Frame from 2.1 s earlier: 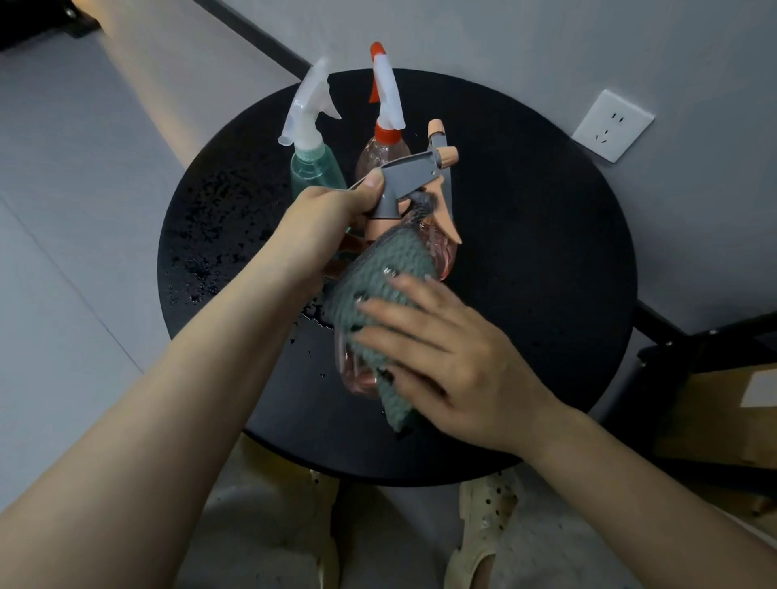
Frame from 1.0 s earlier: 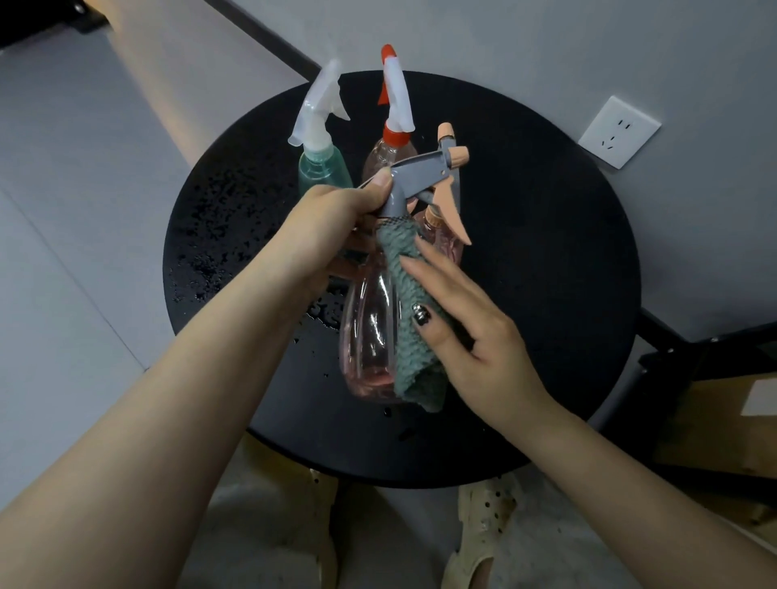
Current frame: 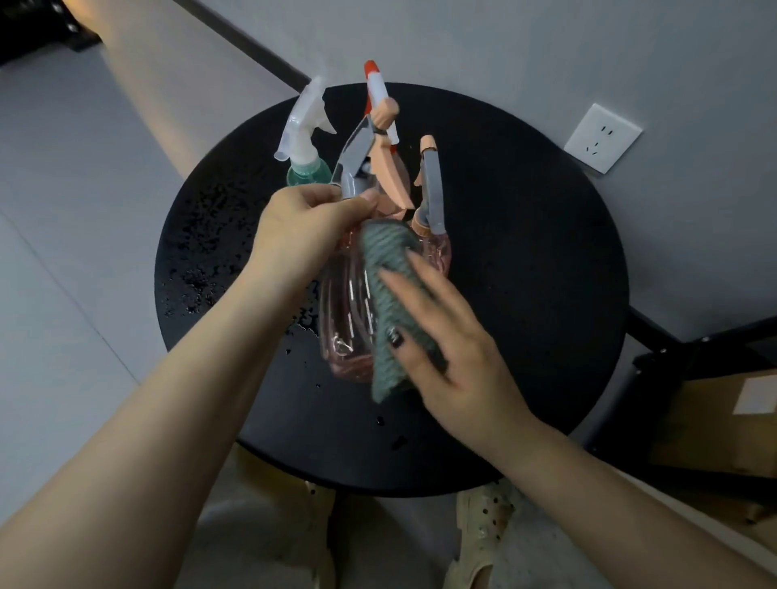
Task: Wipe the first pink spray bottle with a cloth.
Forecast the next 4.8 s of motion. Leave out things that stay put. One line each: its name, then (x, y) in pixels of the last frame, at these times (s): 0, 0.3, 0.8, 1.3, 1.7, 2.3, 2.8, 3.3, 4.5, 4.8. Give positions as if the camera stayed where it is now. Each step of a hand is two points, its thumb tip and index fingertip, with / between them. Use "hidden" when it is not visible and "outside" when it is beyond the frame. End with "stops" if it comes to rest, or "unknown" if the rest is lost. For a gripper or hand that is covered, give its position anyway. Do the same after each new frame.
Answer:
pink spray bottle with grey and peach trigger: (359, 261) (359, 263) (371, 288) (373, 265) (368, 288) (373, 291) (391, 274) (409, 288) (597, 249) (594, 248)
grey-green cleaning cloth: (395, 304) (362, 329) (397, 319) (370, 321) (399, 316) (411, 315) (398, 307) (447, 309) (629, 279) (622, 279)
left hand: (377, 191)/(377, 214) (371, 199)/(374, 218) (391, 212)/(395, 222) (405, 175)/(396, 219) (407, 195)/(397, 234) (402, 196)/(398, 230) (424, 190)/(412, 225) (460, 200)/(444, 224) (663, 217)/(645, 201) (655, 217)/(645, 200)
right hand: (388, 333)/(375, 267) (367, 391)/(334, 362) (394, 330)/(381, 263) (372, 375)/(345, 335) (393, 335)/(380, 270) (404, 323)/(395, 253) (399, 357)/(373, 324) (456, 315)/(443, 262) (652, 259)/(654, 231) (648, 260)/(652, 232)

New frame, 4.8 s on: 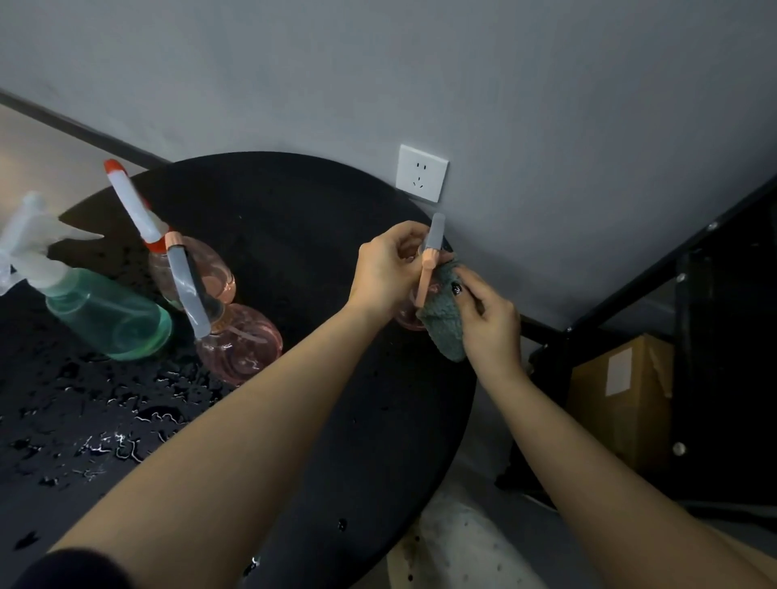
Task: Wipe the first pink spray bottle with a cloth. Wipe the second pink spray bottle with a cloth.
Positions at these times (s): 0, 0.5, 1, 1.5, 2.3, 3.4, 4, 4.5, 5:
pink spray bottle with grey and peach trigger: (228, 330) (228, 330) (228, 330) (205, 351) (168, 466) (175, 467) (186, 488) (168, 468) (165, 462)
grey-green cleaning cloth: (444, 313) (441, 335) (399, 368) (321, 377) (35, 468) (92, 505) (175, 479) (102, 565) (98, 542)
left hand: (444, 253)/(435, 237) (404, 267)/(431, 217) (227, 306)/(147, 238) (179, 300)/(179, 297) (88, 352)/(112, 363) (131, 357)/(138, 376) (153, 367)/(153, 394) (132, 356)/(149, 371) (136, 358)/(155, 376)
right hand: (459, 290)/(457, 262) (457, 311)/(447, 283) (410, 333)/(398, 304) (331, 346)/(312, 315) (85, 461)/outside (121, 567)/(90, 496) (194, 471)/(147, 439) outside outside/(83, 580)

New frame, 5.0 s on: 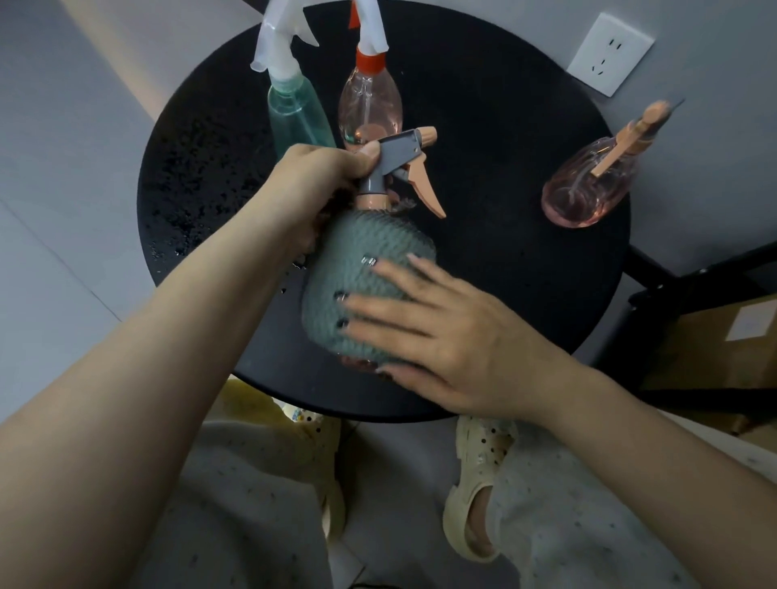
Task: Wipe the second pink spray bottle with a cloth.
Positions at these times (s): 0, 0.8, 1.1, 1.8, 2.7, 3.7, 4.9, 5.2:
pink spray bottle with grey and peach trigger: (370, 261) (376, 259) (370, 260) (366, 257) (375, 260) (374, 244) (375, 218) (386, 231)
grey-green cleaning cloth: (362, 285) (367, 265) (370, 293) (369, 280) (376, 284) (394, 248) (374, 260) (386, 271)
left hand: (384, 151)/(388, 176) (386, 153)/(385, 175) (384, 148)/(384, 168) (377, 143)/(367, 167) (382, 141)/(372, 170) (362, 116)/(369, 136) (386, 131)/(386, 150) (398, 149)/(402, 174)
right hand: (380, 353)/(346, 311) (374, 335)/(353, 287) (385, 339)/(351, 324) (372, 369)/(350, 343) (375, 336)/(356, 300) (421, 270)/(408, 210) (373, 393)/(348, 286) (397, 303)/(368, 268)

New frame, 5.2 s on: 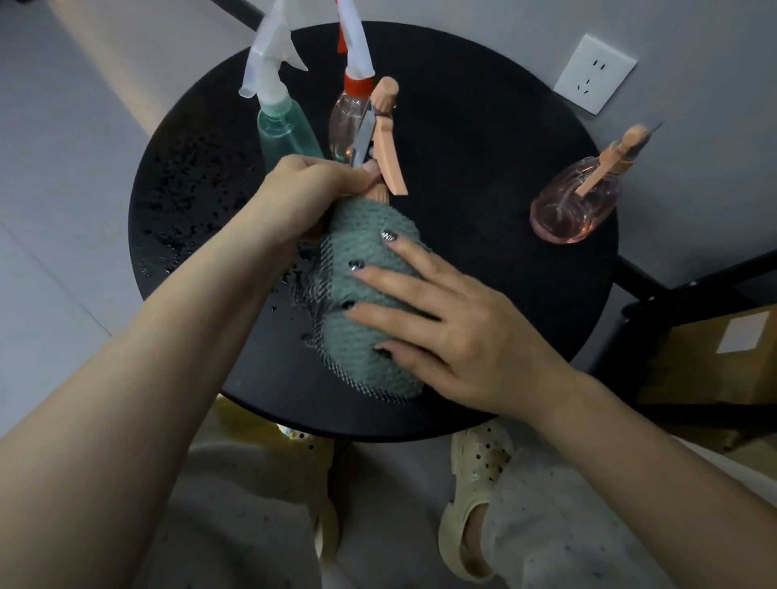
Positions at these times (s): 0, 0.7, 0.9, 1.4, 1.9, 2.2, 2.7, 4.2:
pink spray bottle with grey and peach trigger: (370, 255) (376, 266) (378, 291) (374, 275) (373, 280) (375, 291) (375, 277) (369, 260)
grey-green cleaning cloth: (370, 295) (366, 332) (373, 303) (360, 326) (351, 348) (376, 307) (361, 331) (369, 288)
left hand: (383, 174)/(386, 198) (386, 198)/(391, 217) (396, 217)/(405, 232) (381, 226)/(401, 243) (383, 232)/(400, 250) (389, 229)/(406, 241) (388, 231)/(406, 244) (377, 207)/(389, 214)
right hand: (381, 326)/(353, 291) (392, 332)/(350, 340) (413, 296)/(376, 276) (391, 327)/(354, 327) (358, 384)/(342, 382) (414, 296)/(384, 281) (381, 346)/(355, 340) (405, 300)/(375, 263)

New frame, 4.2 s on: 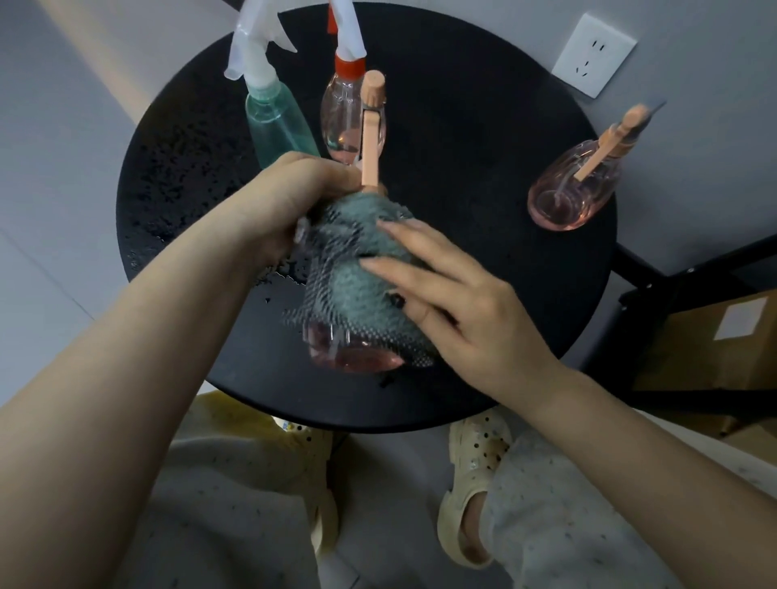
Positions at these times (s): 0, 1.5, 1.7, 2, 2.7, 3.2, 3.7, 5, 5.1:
pink spray bottle with grey and peach trigger: (362, 249) hidden (371, 247) (364, 230) (359, 233) (368, 233) (369, 242) (418, 197) (427, 196)
grey-green cleaning cloth: (362, 277) (350, 263) (377, 247) (358, 260) (369, 247) (356, 277) (364, 270) (490, 242) (501, 222)
right hand: (400, 288)/(368, 251) (385, 309)/(359, 288) (424, 259)/(394, 228) (368, 327)/(342, 281) (376, 308)/(358, 260) (381, 303)/(371, 278) (385, 281)/(371, 223) (413, 246)/(424, 230) (423, 249)/(436, 223)

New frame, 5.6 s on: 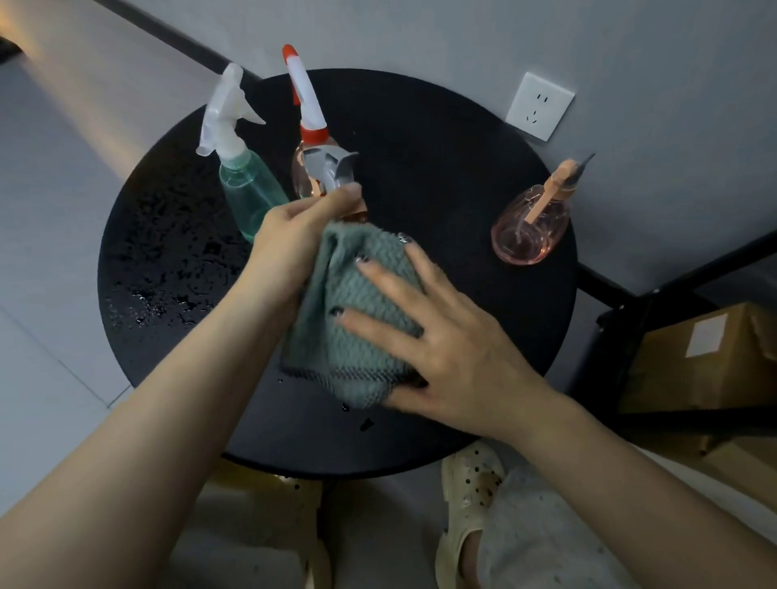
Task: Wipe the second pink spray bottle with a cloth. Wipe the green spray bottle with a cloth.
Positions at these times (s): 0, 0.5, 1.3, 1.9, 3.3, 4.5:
pink spray bottle with grey and peach trigger: (354, 267) (369, 293) (363, 287) (376, 304) (486, 189) (465, 193)
grey-green cleaning cloth: (352, 313) (369, 317) (363, 338) (378, 314) (474, 222) (317, 230)
left hand: (359, 185)/(366, 215) (382, 213)/(387, 241) (374, 220)/(375, 240) (386, 221)/(390, 242) (497, 172)/(504, 157) (243, 132)/(240, 130)
right hand: (367, 384)/(343, 300) (396, 303)/(370, 259) (398, 324)/(363, 308) (429, 302)/(392, 265) (492, 237)/(506, 188) (340, 233)/(324, 199)

